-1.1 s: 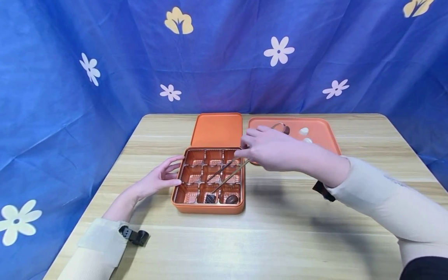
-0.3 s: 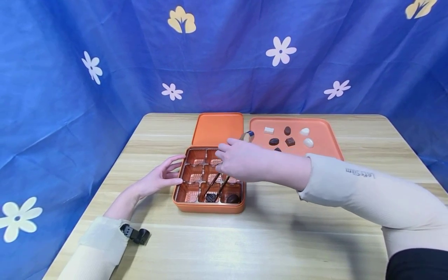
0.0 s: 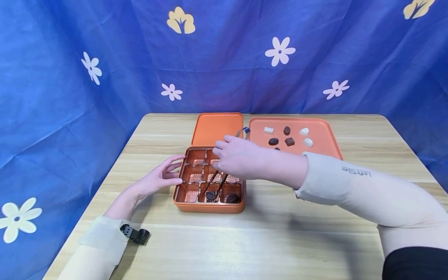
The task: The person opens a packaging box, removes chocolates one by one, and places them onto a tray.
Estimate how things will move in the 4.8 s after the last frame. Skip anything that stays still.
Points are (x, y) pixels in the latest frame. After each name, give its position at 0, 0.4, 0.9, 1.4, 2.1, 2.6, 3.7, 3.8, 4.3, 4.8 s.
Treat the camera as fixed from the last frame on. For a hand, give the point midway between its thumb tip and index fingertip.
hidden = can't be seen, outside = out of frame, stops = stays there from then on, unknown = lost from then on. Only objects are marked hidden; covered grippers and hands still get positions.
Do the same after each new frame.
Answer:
metal tongs: (225, 166) (227, 166) (236, 162) (266, 149) (332, 137) (339, 140) (292, 147) (286, 150) (260, 163) (251, 171)
square dark chocolate: (211, 197) (209, 196) (210, 194) (227, 168) (283, 148) (295, 151) stops
right hand: (212, 168) (212, 167) (220, 164) (257, 145) (317, 137) (324, 141) (276, 149) (268, 153) (250, 163) (239, 173)

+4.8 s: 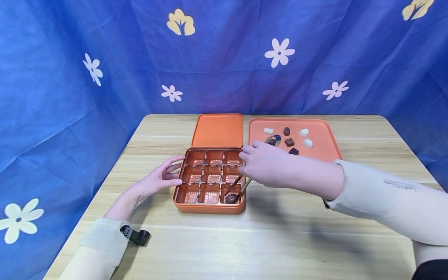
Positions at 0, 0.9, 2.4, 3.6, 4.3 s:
metal tongs: (249, 171) (249, 171) (361, 138) (366, 143) (373, 147)
oval brown chocolate: (232, 199) (231, 199) (308, 145) (311, 154) (311, 154)
right hand: (238, 173) (236, 172) (344, 139) (350, 143) (364, 148)

